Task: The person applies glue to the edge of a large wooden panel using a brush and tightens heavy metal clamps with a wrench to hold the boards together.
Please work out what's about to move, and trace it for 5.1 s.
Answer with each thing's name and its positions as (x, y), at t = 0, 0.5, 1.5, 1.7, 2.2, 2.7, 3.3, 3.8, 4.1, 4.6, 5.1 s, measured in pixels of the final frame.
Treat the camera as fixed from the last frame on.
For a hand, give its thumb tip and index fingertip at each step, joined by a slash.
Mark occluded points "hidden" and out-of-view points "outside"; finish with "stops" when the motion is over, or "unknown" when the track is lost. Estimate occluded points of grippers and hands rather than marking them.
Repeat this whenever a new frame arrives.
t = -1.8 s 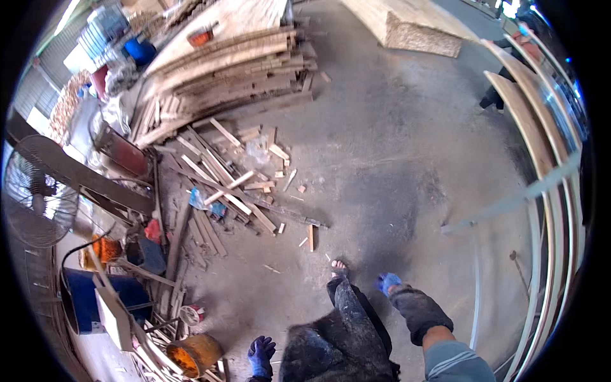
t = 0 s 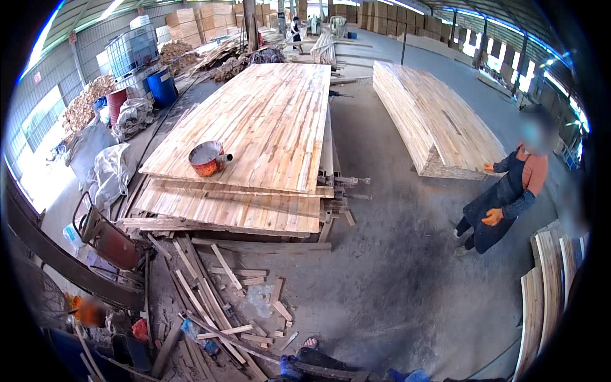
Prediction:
long metal bar clamp: (267, 355) (252, 263) (265, 172) (268, 171) (256, 178) (262, 183) (267, 182) (272, 176) (279, 172) (291, 168) (294, 164)
orange glue pot with handle: (207, 159) (207, 159) (207, 159) (207, 159) (219, 199) (208, 231) (210, 220) stops
left hand: (284, 352)/(291, 355) (290, 268)/(294, 270) (298, 181)/(299, 183) (299, 182)/(301, 184) (236, 190)/(242, 192) (219, 230)/(224, 231) (293, 190)/(280, 180) (300, 191)/(298, 191) (284, 196)/(280, 195) (291, 197)/(289, 191) (293, 198)/(290, 191)
right hand: outside/(402, 381) (408, 298)/(405, 285) (383, 194)/(382, 194) (379, 186)/(380, 186) (382, 191)/(383, 189) (394, 192)/(396, 191) (391, 197)/(393, 194) (389, 200)/(394, 200) (375, 194)/(377, 195) (377, 194)/(377, 194) (380, 189)/(381, 189)

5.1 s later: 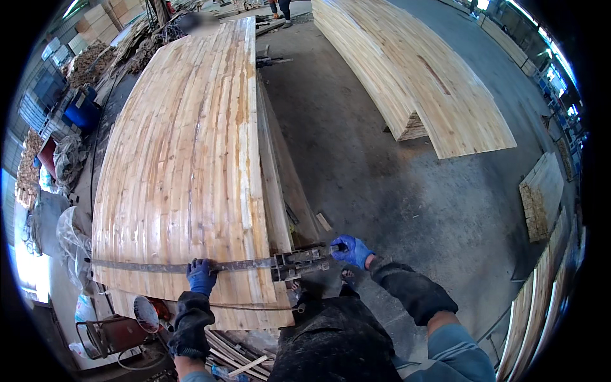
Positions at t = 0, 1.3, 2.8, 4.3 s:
long metal bar clamp: (196, 267) (312, 246) stops
large wooden panel with reddish strip: (425, 67) (425, 67) (446, 76) (440, 77)
left hand: (216, 272)/(209, 262) (360, 243)/(342, 232) (443, 166)/(443, 162) (462, 160)/(461, 162)
right hand: (332, 253)/(333, 247) (396, 247)/(391, 242) (497, 157)/(490, 159) (496, 154)/(491, 157)

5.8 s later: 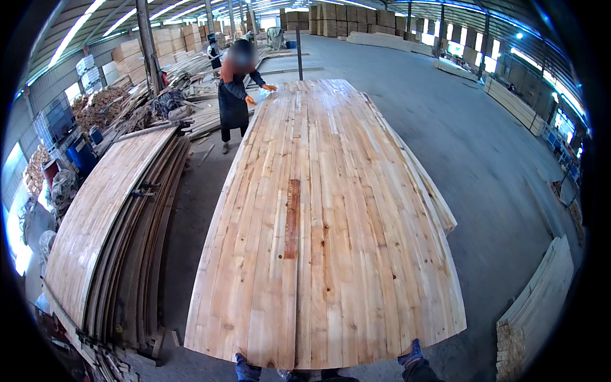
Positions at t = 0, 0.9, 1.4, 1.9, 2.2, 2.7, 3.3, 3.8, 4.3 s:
large wooden panel with reddish strip: (325, 205) (325, 211) (330, 212) (327, 205) (323, 206) (326, 204) (332, 207) (338, 203) (336, 203)
left hand: (258, 357)/(250, 350) (234, 351)/(240, 345) (225, 352)/(232, 344) (255, 364)/(246, 357) (261, 367)/(252, 362) (276, 377)/(258, 370) outside/(261, 378) outside outside
right hand: (419, 340)/(409, 337) (419, 342)/(408, 339) (417, 344)/(405, 343) (414, 347)/(411, 345) (411, 345)/(411, 340) (435, 326)/(425, 328) (443, 323)/(431, 327) (447, 318)/(436, 322) (448, 319)/(436, 323)

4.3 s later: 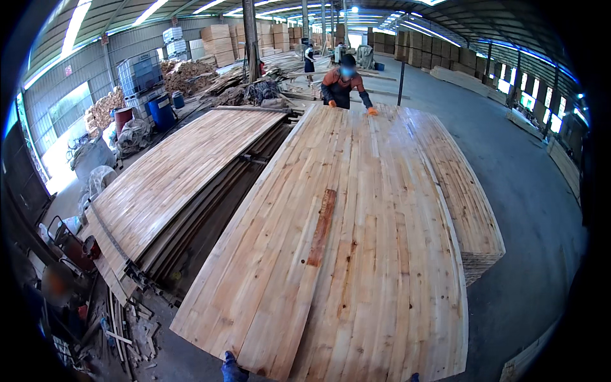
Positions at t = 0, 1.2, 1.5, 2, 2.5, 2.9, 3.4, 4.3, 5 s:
large wooden panel with reddish strip: (355, 227) (329, 244) (334, 244) (319, 235) (263, 207) (228, 208) (179, 206) (135, 212) (159, 213)
left hand: (245, 365)/(230, 352) (229, 370)/(232, 365) (226, 368)/(234, 367) (205, 360)/(217, 361) (151, 311)/(162, 308) (130, 302)/(139, 300) (103, 276)/(107, 279) (142, 345)/(149, 348) (158, 348)/(159, 346)
right hand: (414, 372)/(402, 371) (412, 369)/(410, 365) (427, 374)/outside (424, 372)/outside (375, 365)/(355, 363) (335, 369)/(316, 363) (241, 373)/(221, 367) outside/(179, 379) outside

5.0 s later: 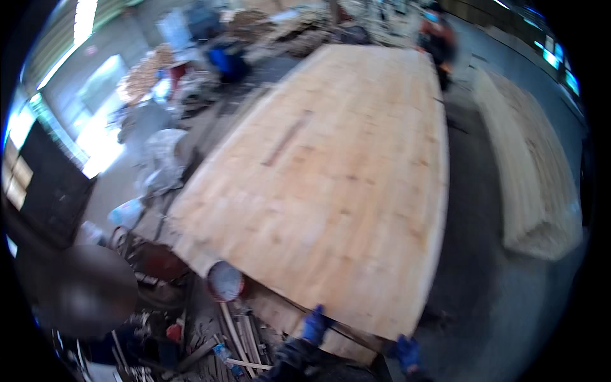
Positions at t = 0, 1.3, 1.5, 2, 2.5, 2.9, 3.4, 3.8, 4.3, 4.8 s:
orange glue pot with handle: (225, 282) (225, 282) (225, 282) (225, 282) (225, 282) (225, 282) (221, 278) (241, 288) stops
large wooden panel with reddish strip: (329, 162) (301, 176) (301, 176) (304, 167) (309, 167) (309, 167) (309, 167) (305, 162) (297, 168) (290, 171)
small wooden glue stick: hidden hidden hidden hidden hidden hidden (238, 282) (237, 285) (237, 290) (236, 294)
left hand: (325, 315)/(322, 313) (287, 377)/(294, 372) (279, 370)/(288, 367) (290, 283)/(298, 281) (290, 289)/(295, 293) (272, 308)/(282, 309) (206, 254)/(216, 256) (217, 245)/(222, 250) (213, 248)/(223, 251) (235, 306)/(238, 301)
right hand: (397, 337)/(393, 339) (363, 347)/(367, 341) (346, 347)/(349, 341) (350, 354)/(353, 351) (347, 339)/(349, 335) (294, 326)/(298, 318) (246, 308)/(257, 295) (257, 278)/(268, 275) (254, 289)/(260, 285) (244, 302)/(248, 296)

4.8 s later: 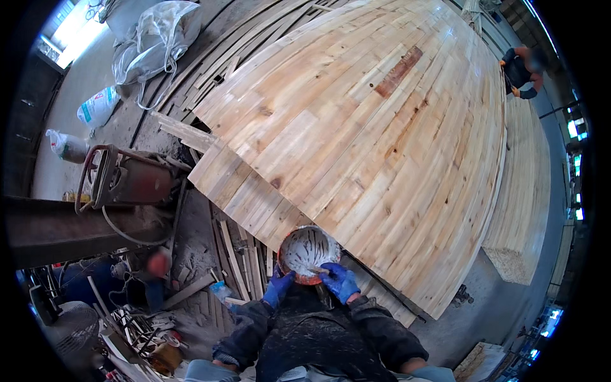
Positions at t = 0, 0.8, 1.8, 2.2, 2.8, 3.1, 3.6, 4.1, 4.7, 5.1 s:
orange glue pot with handle: (308, 254) (304, 243) (306, 241) (306, 242) (317, 247) stops
small wooden glue stick: (319, 270) (309, 254) (311, 252) (314, 249) (344, 253) (368, 220) (329, 167) (284, 192) (285, 188) (303, 164)
left hand: (291, 270)/(287, 259) (282, 248)/(277, 239) (284, 247)/(278, 239) (284, 246)/(279, 238) (290, 209)/(297, 208) (297, 196)/(308, 196) (308, 208)/(321, 210) (315, 211)/(324, 218) stops
right hand: (322, 276)/(324, 266) (307, 263)/(307, 251) (317, 255)/(315, 249) (312, 247)/(311, 247) (351, 254)/(347, 245) (386, 223)/(381, 215) (353, 172)/(346, 166) (322, 199)/(310, 198) (322, 201)/(306, 199) (343, 175)/(327, 173)

